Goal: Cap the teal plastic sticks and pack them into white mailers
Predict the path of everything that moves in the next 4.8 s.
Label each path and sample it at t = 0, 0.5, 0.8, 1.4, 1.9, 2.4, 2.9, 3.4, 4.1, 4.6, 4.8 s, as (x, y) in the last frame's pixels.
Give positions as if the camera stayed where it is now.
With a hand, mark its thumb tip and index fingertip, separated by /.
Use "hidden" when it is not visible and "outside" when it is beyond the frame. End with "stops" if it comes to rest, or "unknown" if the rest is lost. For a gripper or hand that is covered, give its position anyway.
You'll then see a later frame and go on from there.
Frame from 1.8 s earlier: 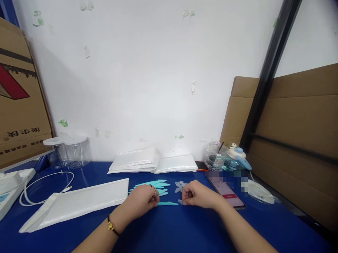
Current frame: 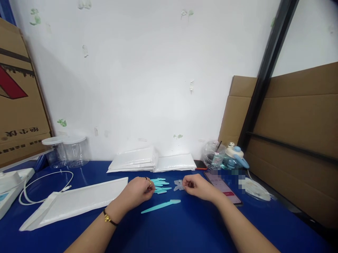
teal plastic stick: (157, 189) (161, 192) (164, 196) (166, 213) stops
teal plastic stick: hidden hidden hidden (154, 192) (157, 193) (161, 196) (156, 200) stops
teal plastic stick: hidden hidden hidden hidden hidden hidden hidden (148, 188) (157, 195) (162, 199) (163, 196)
left hand: (150, 191)/(150, 196) (154, 192)/(154, 197) (159, 195)/(158, 201) (148, 191)/(148, 193) (150, 191)/(150, 196) (157, 195)/(156, 197) (146, 186)/(146, 189) (148, 188)/(149, 188) (146, 193)/(147, 199) (155, 197)/(156, 199) (146, 189)/(148, 188)
right hand: (187, 189)/(185, 191) (179, 190)/(178, 192) (178, 194)/(175, 197) (181, 189)/(178, 188) (174, 191)/(175, 194) (171, 195)/(170, 198) (189, 190)/(186, 190) (185, 189)/(185, 192) (183, 192)/(183, 196) (181, 194)/(179, 198) (191, 182)/(189, 186)

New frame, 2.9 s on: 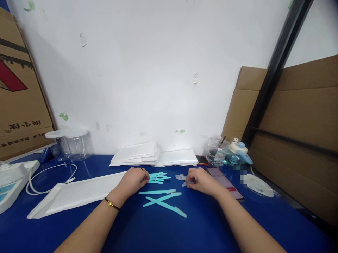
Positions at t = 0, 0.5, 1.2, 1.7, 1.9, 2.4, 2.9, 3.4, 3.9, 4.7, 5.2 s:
teal plastic stick: hidden (149, 182) (158, 189) (162, 193) (164, 190) (164, 190) (164, 190) (164, 190) hidden hidden hidden
teal plastic stick: hidden hidden hidden hidden hidden (151, 183) (155, 180) (161, 181) (161, 190) stops
left hand: (147, 180)/(147, 183) (148, 181)/(149, 182) (147, 187)/(148, 193) (155, 191)/(156, 193) (147, 183)/(149, 182) (146, 183)/(146, 184) (155, 180)/(154, 181) (158, 180)/(156, 182) (156, 184)/(155, 186) stops
right hand: (189, 185)/(187, 185) (186, 183)/(186, 186) (184, 186)/(183, 190) (181, 189)/(180, 192) (192, 177)/(190, 181) (192, 182)/(192, 182) (182, 179)/(186, 178) (176, 184)/(180, 182) (179, 192)/(180, 191) (180, 183)/(179, 185) (178, 184)/(178, 184)

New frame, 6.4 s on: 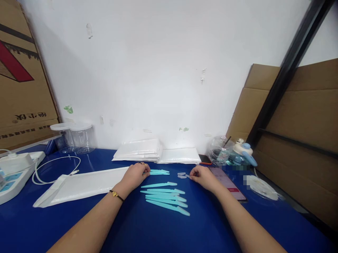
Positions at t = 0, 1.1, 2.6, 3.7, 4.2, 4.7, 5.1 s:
bundle of teal plastic sticks: hidden hidden hidden (168, 197) (168, 197) (169, 192) (171, 215)
teal plastic stick: hidden hidden (158, 171) (166, 176) (167, 178) hidden hidden
left hand: (148, 173)/(149, 174) (158, 182)/(158, 185) (158, 180)/(159, 181) (162, 179)/(165, 175) (167, 183)/(167, 176) (167, 211)/(169, 186) (166, 225)/(167, 215)
right hand: (192, 177)/(191, 177) (182, 185)/(182, 185) (179, 181)/(180, 181) (180, 177)/(177, 177) (178, 178)/(175, 178) (171, 206)/(169, 187) (179, 224)/(174, 215)

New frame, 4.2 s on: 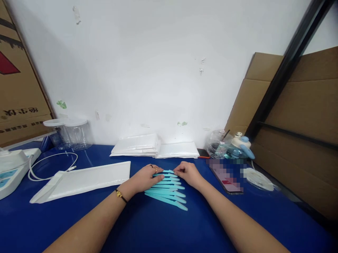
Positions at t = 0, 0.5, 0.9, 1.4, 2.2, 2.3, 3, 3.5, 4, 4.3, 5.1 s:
white bubble mailer: (84, 180) (84, 180) (84, 180) (84, 180) (84, 180) (84, 180) (112, 188) (134, 225) (142, 203) (161, 206) (158, 219)
bundle of teal plastic sticks: (166, 190) (167, 185) (169, 207) (172, 207) outside outside outside outside outside hidden hidden
left hand: (165, 177)/(165, 170) (165, 204)/(167, 180) (164, 217)/(165, 208) (172, 211)/(171, 204) outside outside (120, 212)/(139, 202) (135, 245)/(131, 196) (147, 220)/(148, 175) (165, 221)/(165, 183) (175, 208)/(150, 172)
right hand: (176, 172)/(173, 172) (168, 199)/(167, 180) (177, 215)/(172, 207) (176, 220)/(170, 202) outside outside (222, 245)/(220, 250) (216, 243)/(208, 238) (256, 208)/(243, 215) (334, 156)/(290, 175) (181, 192)/(175, 136)

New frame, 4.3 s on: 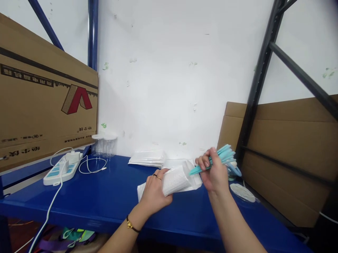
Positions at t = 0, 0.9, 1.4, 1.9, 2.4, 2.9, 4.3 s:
white bubble mailer: (166, 183) (165, 179) (170, 184) (167, 178) (170, 169) hidden (181, 161)
white bubble mailer: hidden hidden (145, 156) (145, 156) (145, 156) (145, 156) (153, 174)
left hand: (168, 192)/(169, 171) (174, 187)/(162, 164) (165, 198)/(173, 178) (164, 192)/(166, 183) (154, 183)/(153, 171) (145, 201)/(147, 190) (143, 160)/(140, 158)
right hand: (214, 148)/(209, 155) (174, 157)/(174, 143) (179, 177)/(174, 158) (177, 169)/(175, 148) (188, 156)/(191, 162) unknown

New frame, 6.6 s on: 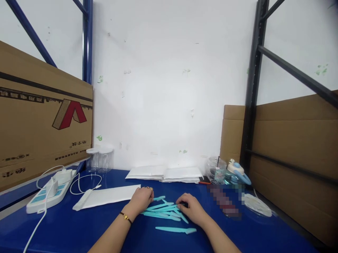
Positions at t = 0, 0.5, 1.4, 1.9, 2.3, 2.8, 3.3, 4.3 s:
teal plastic stick: (156, 199) (164, 189) hidden hidden hidden hidden hidden hidden
left hand: (152, 198)/(152, 200) (161, 189)/(162, 191) (160, 199)/(160, 200) (156, 194)/(161, 191) (164, 198)/(164, 191) (166, 205)/(166, 202) (166, 206)/(164, 205) (167, 200)/(167, 201)
right hand: (179, 204)/(176, 204) (177, 189)/(176, 191) (172, 199)/(174, 201) (187, 195)/(186, 196) (184, 197)/(180, 197) (187, 198)/(183, 197) (183, 206)/(183, 206) (180, 212)/(181, 210)

